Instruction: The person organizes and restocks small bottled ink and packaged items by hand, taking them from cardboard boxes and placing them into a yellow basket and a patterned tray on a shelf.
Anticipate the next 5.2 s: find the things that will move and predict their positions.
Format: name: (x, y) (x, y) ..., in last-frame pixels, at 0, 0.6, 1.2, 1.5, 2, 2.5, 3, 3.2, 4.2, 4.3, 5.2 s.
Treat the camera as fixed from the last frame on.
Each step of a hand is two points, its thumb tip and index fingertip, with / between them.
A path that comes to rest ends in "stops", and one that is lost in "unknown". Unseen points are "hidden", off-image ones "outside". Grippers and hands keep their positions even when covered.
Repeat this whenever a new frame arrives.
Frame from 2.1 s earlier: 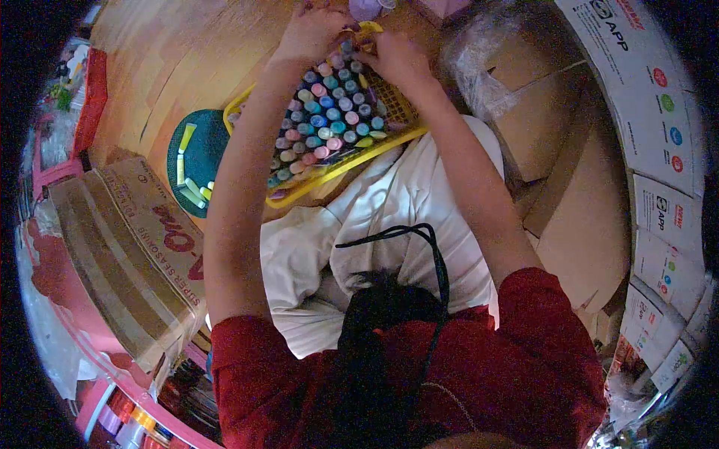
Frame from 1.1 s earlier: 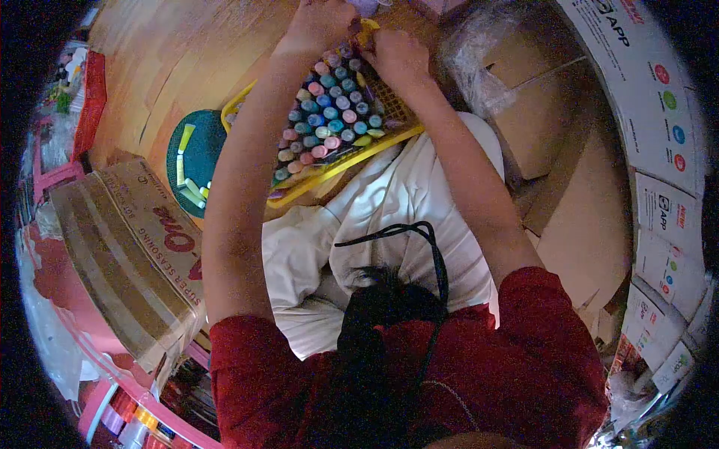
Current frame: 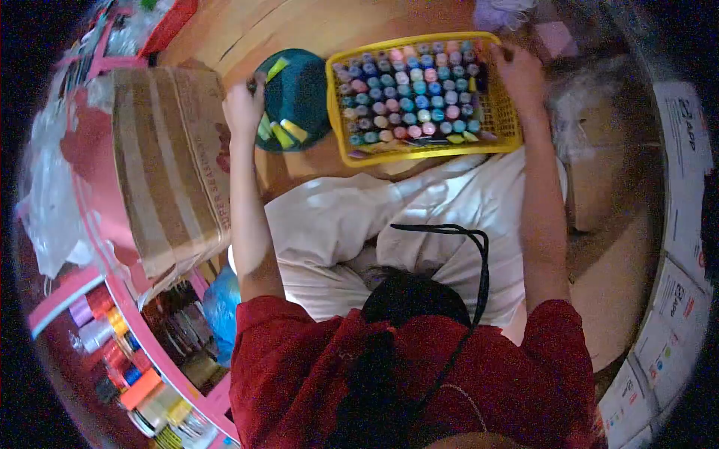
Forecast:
golden yellow paint tube: (294, 130) (285, 101) (512, 106) (518, 126) (497, 126) (493, 127) (492, 130) (492, 128) hidden hidden hidden
yellow paint tube with white cap: (281, 135) (281, 135) (281, 135) (281, 135) (281, 135) (281, 135) (281, 135) (281, 135) (281, 135) (281, 135) (452, 206)
left hand: (261, 79)/(258, 81) (277, 114)/(273, 105) (503, 120)/(498, 96) (478, 122)/(481, 111) (473, 113)/(474, 103) (469, 116)/(472, 107) (474, 119)/(476, 112) (466, 118)/(469, 113) (265, 117)/(265, 111) (256, 121)/(249, 123) (449, 220)/(448, 217)
right hand: (488, 46)/(499, 46) (518, 40)/(528, 41) (530, 101)/(529, 89) (533, 127)/(536, 120) (505, 122)/(510, 115) (500, 127)/(503, 119) (498, 132)/(499, 121) (494, 132)/(499, 122) (502, 110)/(510, 108) (509, 106)/(516, 105) (453, 221)/(451, 202)

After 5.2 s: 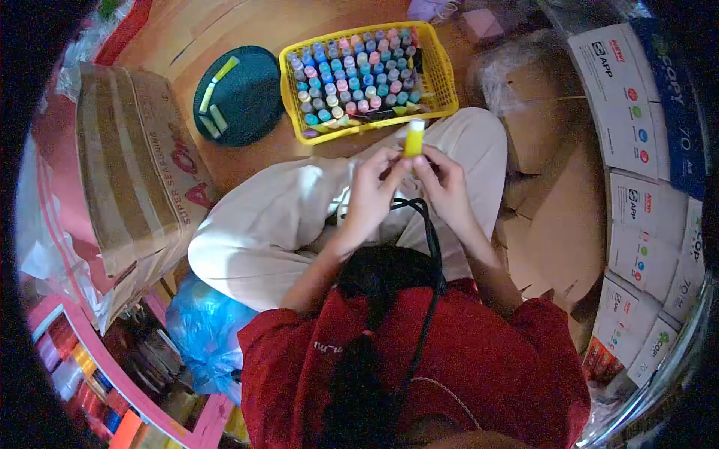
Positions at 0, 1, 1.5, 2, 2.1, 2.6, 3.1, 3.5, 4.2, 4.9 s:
yellow paint tube with white cap: (413, 140) (435, 99) (437, 100) (435, 100) (435, 100) (435, 103) (439, 103) (430, 105) hidden hidden
pale yellow paint tube: (218, 118) (218, 118) (218, 118) (218, 118) (218, 118) (218, 118) (218, 118) (213, 111) (284, 64) (438, 96)
left hand: (410, 162)/(407, 163) (385, 142)/(388, 138) (382, 140)/(385, 135) (381, 141)/(384, 135) (380, 140)/(383, 135) (380, 139)/(383, 136) (364, 133)/(368, 129) (217, 109)/(209, 113) (285, 66)/(281, 61) (358, 85)/(358, 75)
right hand: (414, 160)/(408, 148) (452, 98)/(454, 96) (451, 99)/(452, 98) (451, 102)/(454, 95) (451, 102)/(453, 95) (443, 102)/(449, 96) (451, 109)/(449, 96) (446, 111)/(448, 99) (439, 102)/(439, 78) (457, 95)/(451, 87)

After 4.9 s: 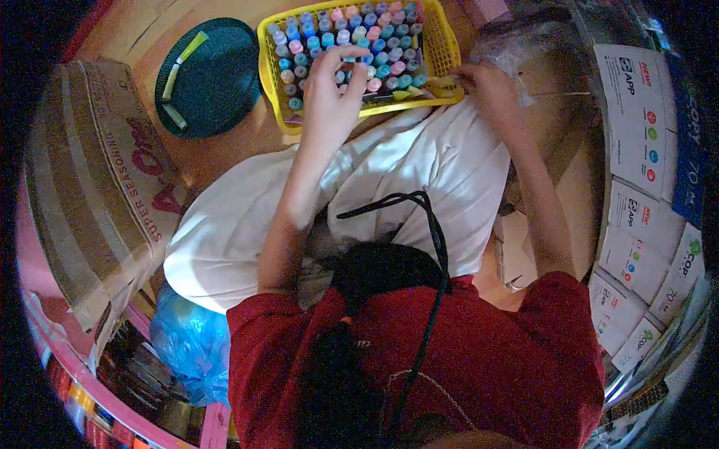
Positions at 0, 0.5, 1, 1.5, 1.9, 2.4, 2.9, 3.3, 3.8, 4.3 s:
pale yellow paint tube: (174, 116) (174, 116) (174, 116) (174, 116) (205, 92) (291, 45) (460, 59) (438, 68) (439, 73) (437, 73)
left hand: (362, 66)/(363, 54) (348, 61)/(349, 49) (341, 59)/(342, 50) (207, 52)/(202, 46) (176, 109)/(178, 114) (302, 64)/(282, 46) (435, 45)/(435, 29) (389, 67)/(390, 60) (365, 57)/(371, 52) (195, 56)/(183, 59)
right hand: (467, 82)/(460, 73) (452, 80)/(449, 73) (448, 81)/(448, 68) (462, 68)/(466, 60) (463, 70)/(466, 64) (493, 74)/(491, 62) (469, 66)/(473, 57) (442, 69)/(447, 61) (440, 71)/(448, 69) (457, 46)/(460, 46)

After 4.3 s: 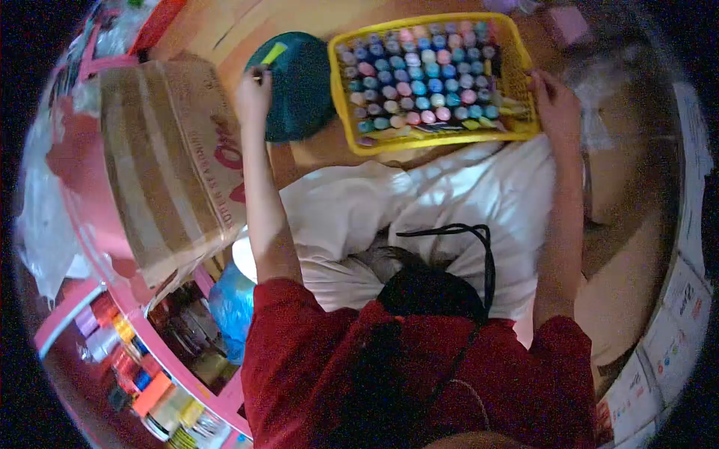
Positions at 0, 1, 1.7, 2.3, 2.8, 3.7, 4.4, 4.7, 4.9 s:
bright yellow paint tube: (273, 54) (309, 66) (532, 78) (519, 97) (520, 97) (518, 94) (519, 94) (519, 94) hidden
cream yellow paint tube: (257, 88) (257, 88) (257, 88) (257, 88) (257, 88) (257, 88) (262, 84) (277, 69) (404, 112)
left hand: (270, 71)/(260, 73) (309, 84)/(304, 75) (450, 90)/(458, 87) (431, 106)/(440, 106) (429, 107)/(437, 106) (413, 104)/(420, 100) (263, 88)/(257, 90) (280, 66)/(275, 65) (401, 107)/(385, 88)
right hand: (531, 75)/(536, 73) (527, 73)/(529, 65) (554, 83)/(555, 76) (528, 98)/(529, 93) (529, 96)/(529, 90) (528, 95)/(535, 90) (546, 76)/(550, 78) (547, 78)/(547, 73) (496, 143)/(496, 111)

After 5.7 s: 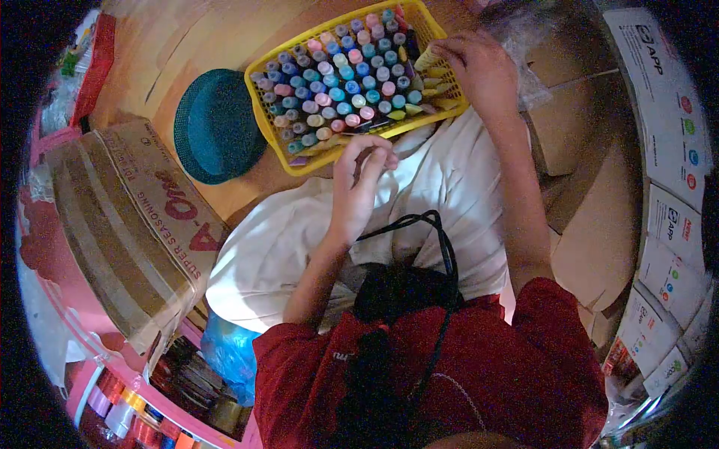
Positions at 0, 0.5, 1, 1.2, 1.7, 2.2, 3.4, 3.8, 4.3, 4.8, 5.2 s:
left hand: (383, 150)/(388, 147) (382, 151)/(389, 149) (382, 150)/(389, 148) (381, 151)/(388, 148) (371, 146)/(376, 143) (254, 240)/(258, 229) (224, 219)/(231, 216) (244, 147)/(254, 143) (254, 132)/(261, 129) (260, 119)/(273, 119) (260, 120)/(273, 123)
right hand: (446, 54)/(445, 47) (433, 66)/(429, 58) (426, 70)/(429, 61) (424, 68)/(430, 61) (446, 38)/(456, 36) (528, 111)/(525, 105) (525, 176)/(524, 170) (497, 80)/(499, 73) (460, 47)/(467, 43) (447, 46)/(457, 45) (450, 46)/(458, 46)

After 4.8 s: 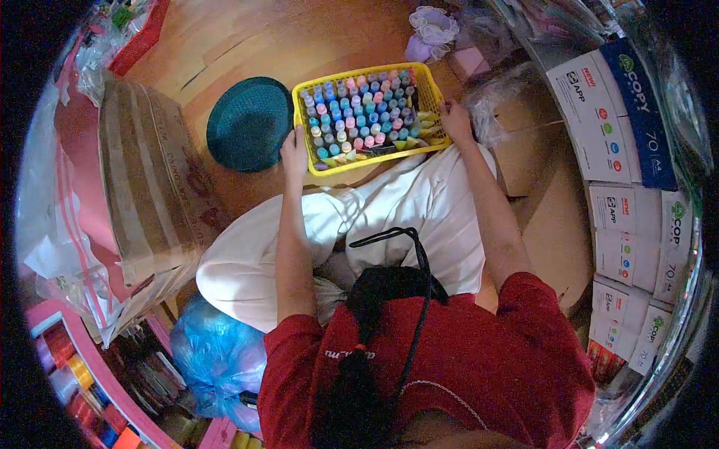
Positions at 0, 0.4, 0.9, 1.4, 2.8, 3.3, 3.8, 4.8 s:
yellow basket of ink bottles: (371, 119) (370, 119) (370, 120) (368, 119) (454, 156) (573, 295) (658, 376) hidden
left hand: (298, 127)/(304, 133) (298, 128)/(304, 135) (297, 128)/(304, 135) (292, 130)/(303, 134) (235, 179)/(266, 171) (224, 443)/(267, 342) unknown
right hand: (439, 102)/(446, 103) (441, 103)/(447, 104) (437, 104)/(447, 105) (436, 101)/(447, 103) (586, 108)/(580, 111) (680, 170)/(662, 165) unknown

